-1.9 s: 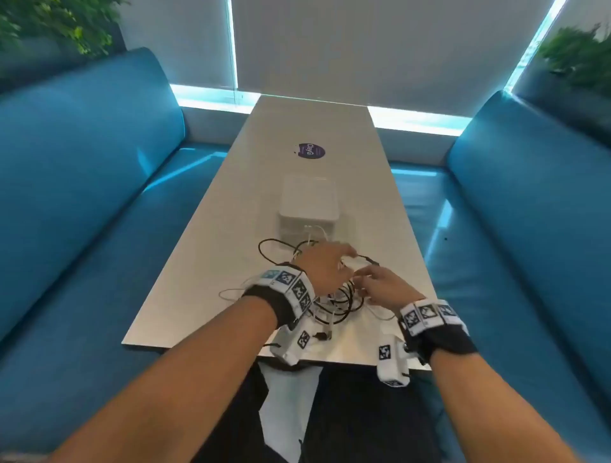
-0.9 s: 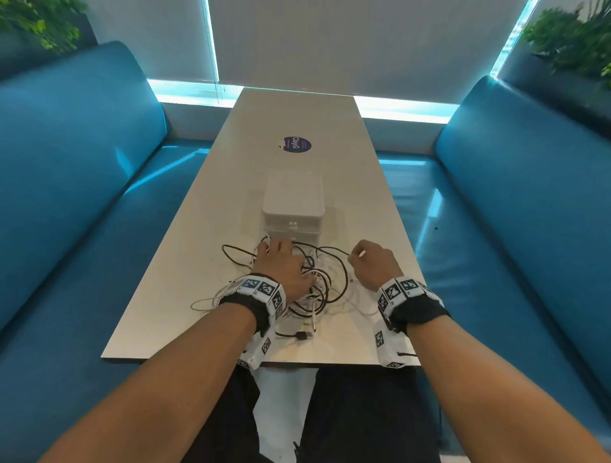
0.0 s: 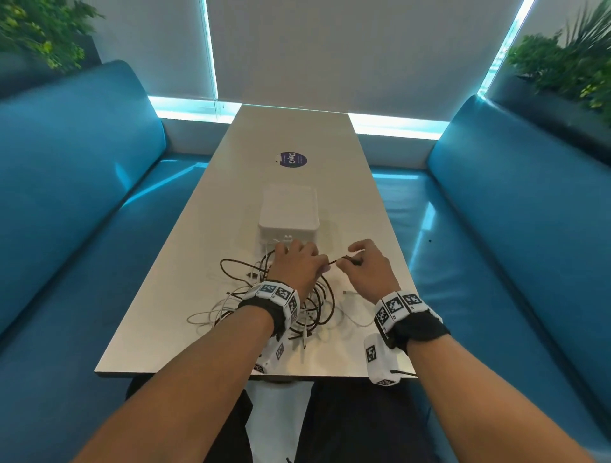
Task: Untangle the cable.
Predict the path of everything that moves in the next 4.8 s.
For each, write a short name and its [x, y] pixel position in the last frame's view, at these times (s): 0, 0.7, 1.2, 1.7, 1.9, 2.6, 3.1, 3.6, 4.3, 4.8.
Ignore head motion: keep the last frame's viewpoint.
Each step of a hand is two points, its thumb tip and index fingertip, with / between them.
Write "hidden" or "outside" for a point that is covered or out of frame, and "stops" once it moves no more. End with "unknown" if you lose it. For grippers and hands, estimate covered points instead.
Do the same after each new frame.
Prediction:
tangled bundle of black and white cables: [282, 296] [277, 299] [273, 298] [263, 298] [260, 301] [252, 300] stops
black cable: [336, 262] [335, 266] [334, 275] [328, 264] [317, 254] [328, 273] [329, 277] [361, 274] [359, 253] [386, 255]
left hand: [327, 263]/[324, 263] [326, 271]/[320, 275] [319, 277]/[314, 276] [314, 282]/[312, 279] [304, 279]/[312, 262] [303, 275]/[300, 277] [299, 281]/[301, 280] [308, 284]/[303, 286] [298, 283]/[302, 281] [294, 283]/[296, 282]
right hand: [339, 258]/[348, 251] [333, 254]/[341, 252] [346, 262]/[345, 265] [331, 266]/[325, 269] [319, 257]/[311, 265] [347, 268]/[349, 269] [341, 264]/[343, 263] [329, 282]/[326, 285] [316, 282]/[316, 282] [365, 268]/[365, 272]

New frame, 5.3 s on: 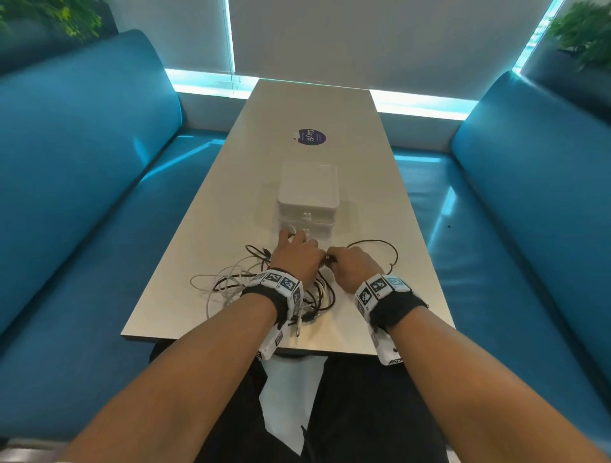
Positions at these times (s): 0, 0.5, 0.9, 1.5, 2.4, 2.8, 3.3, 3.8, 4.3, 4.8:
tangled bundle of black and white cables: [267, 281] [282, 281] [281, 283] [281, 284] [288, 280] [295, 281] [299, 280] [297, 278] [310, 278] [310, 271]
black cable: [377, 242] [397, 244] [412, 252] [401, 252] [411, 260] [419, 261] [401, 254] [404, 238] stops
left hand: [315, 260]/[317, 260] [311, 259]/[315, 257] [317, 257]/[313, 258] [324, 265]/[320, 258] [316, 258]/[317, 254] [314, 258]/[312, 257] [314, 261]/[313, 262] [311, 256]/[308, 254] [317, 266]/[317, 240] [299, 256]/[303, 244]
right hand: [328, 261]/[329, 266] [366, 252]/[355, 256] [373, 251]/[369, 251] [336, 255]/[336, 258] [330, 257]/[332, 259] [344, 249]/[349, 255] [332, 259]/[331, 256] [339, 244]/[346, 253] [352, 251]/[350, 255] [346, 253]/[341, 255]

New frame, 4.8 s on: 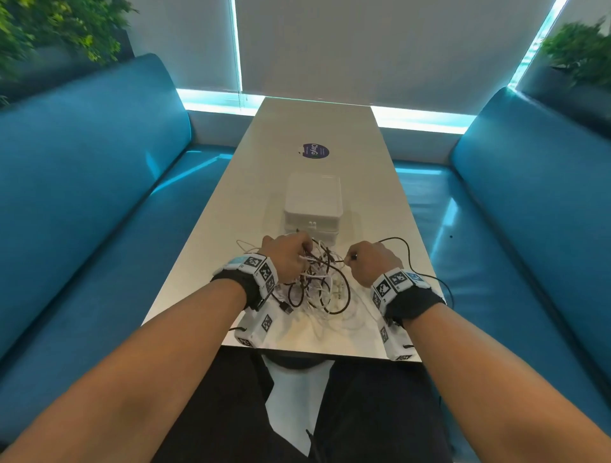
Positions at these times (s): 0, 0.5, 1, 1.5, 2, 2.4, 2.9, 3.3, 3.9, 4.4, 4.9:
tangled bundle of black and white cables: [315, 277] [313, 270] [316, 275] [319, 283] [319, 281] [320, 280] [315, 276] [318, 277] [317, 282] [282, 266] [277, 264]
black cable: [407, 245] [408, 246] [407, 249] [407, 250] [408, 249] [409, 247] [408, 247] [418, 250] [415, 253] [428, 248] [421, 249]
left hand: [305, 262]/[309, 251] [288, 254]/[302, 235] [292, 269]/[308, 260] [310, 273]/[309, 263] [306, 267]/[304, 261] [302, 270]/[311, 254] [298, 265]/[315, 236] [309, 257]/[301, 248] [331, 241]/[326, 236] [346, 266]/[332, 268] [336, 268]/[329, 265]
right hand: [350, 259]/[345, 262] [353, 259]/[350, 261] [351, 263]/[350, 264] [349, 266]/[349, 267] [354, 264]/[353, 265] [355, 263]/[354, 265] [352, 258]/[352, 261] [360, 257]/[364, 259] [354, 265]/[354, 268] [380, 259]/[375, 262] [347, 266]/[343, 262]

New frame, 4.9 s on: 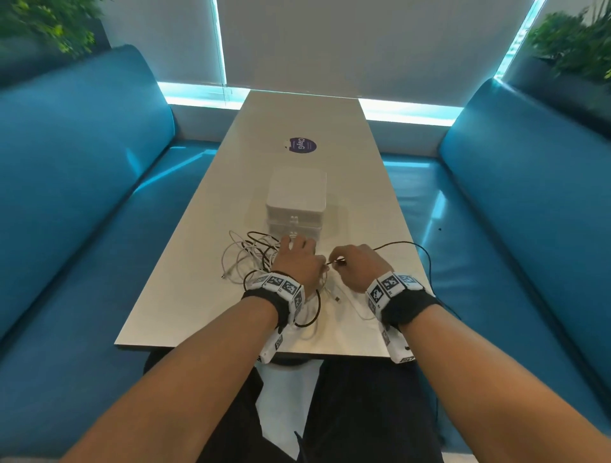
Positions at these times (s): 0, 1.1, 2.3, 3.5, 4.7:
tangled bundle of black and white cables: [263, 263] [260, 260] [260, 259] [257, 267] [245, 263]
black cable: [409, 243] [403, 245] [395, 250] [372, 252] [377, 255]
thin white cable: [359, 311] [359, 311] [359, 311] [359, 311] [340, 299]
left hand: [323, 265]/[316, 262] [311, 269]/[299, 263] [307, 267]/[308, 264] [304, 277]/[304, 264] [340, 279]/[315, 283]
right hand: [335, 263]/[330, 259] [329, 258]/[331, 261] [317, 268]/[317, 267] [387, 261]/[388, 258] [343, 264]/[348, 268]

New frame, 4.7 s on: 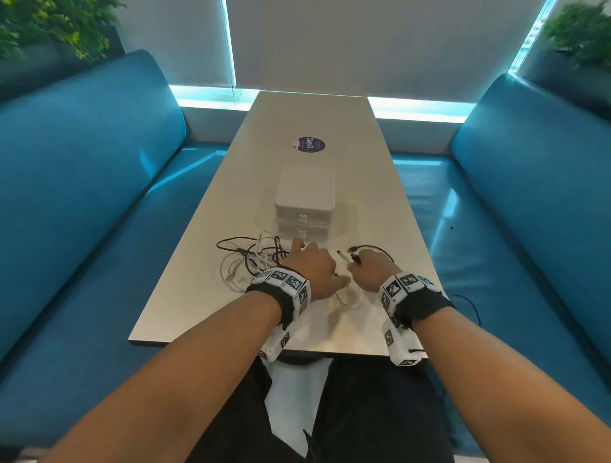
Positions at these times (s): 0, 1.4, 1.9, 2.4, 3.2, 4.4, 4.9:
black cable: [386, 254] [388, 256] [370, 252] [386, 256] stops
thin white cable: [347, 296] [326, 263] [349, 285] [341, 287] [321, 269] [321, 269] [326, 268]
left hand: [348, 277]/[323, 282] [327, 281]/[326, 288] [323, 263]/[315, 271] [318, 262]/[318, 267] [321, 262]/[322, 263] [313, 267]/[310, 276] [307, 267]/[305, 272]
right hand: [351, 263]/[357, 267] [317, 243]/[324, 262] [355, 253]/[360, 258] [331, 264]/[328, 273] [330, 257]/[329, 266] [331, 265]/[333, 269] [343, 258]/[347, 266]

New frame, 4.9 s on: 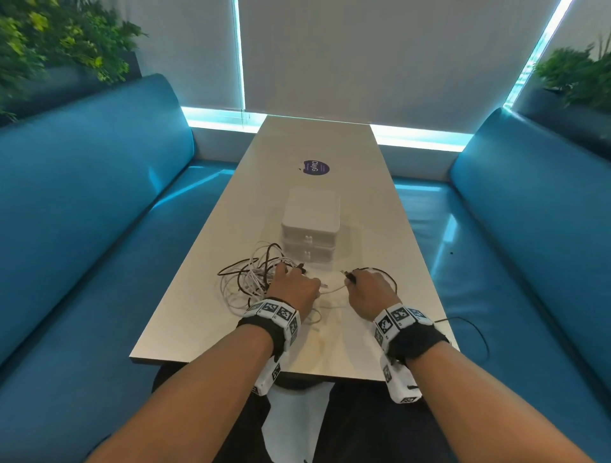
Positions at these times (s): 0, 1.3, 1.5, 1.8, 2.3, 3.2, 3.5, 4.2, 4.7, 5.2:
black cable: [393, 281] [369, 277] [395, 285] [395, 287] [369, 275] [379, 269] [396, 279] stops
left hand: [312, 287]/[310, 293] [302, 292]/[309, 296] [301, 292]/[310, 296] [307, 288]/[310, 297] [298, 292]/[310, 296] [298, 288]/[300, 294] [300, 291]/[302, 297] [302, 289]/[303, 295] [311, 287]/[309, 294] [307, 291]/[302, 295]
right hand: [347, 280]/[351, 288] [356, 276]/[361, 284] [330, 280]/[334, 292] [329, 291]/[327, 301] [363, 281]/[361, 284] [368, 282]/[368, 286] [347, 283]/[348, 288] [340, 288]/[345, 295] [349, 281]/[355, 281] [335, 288]/[335, 295]

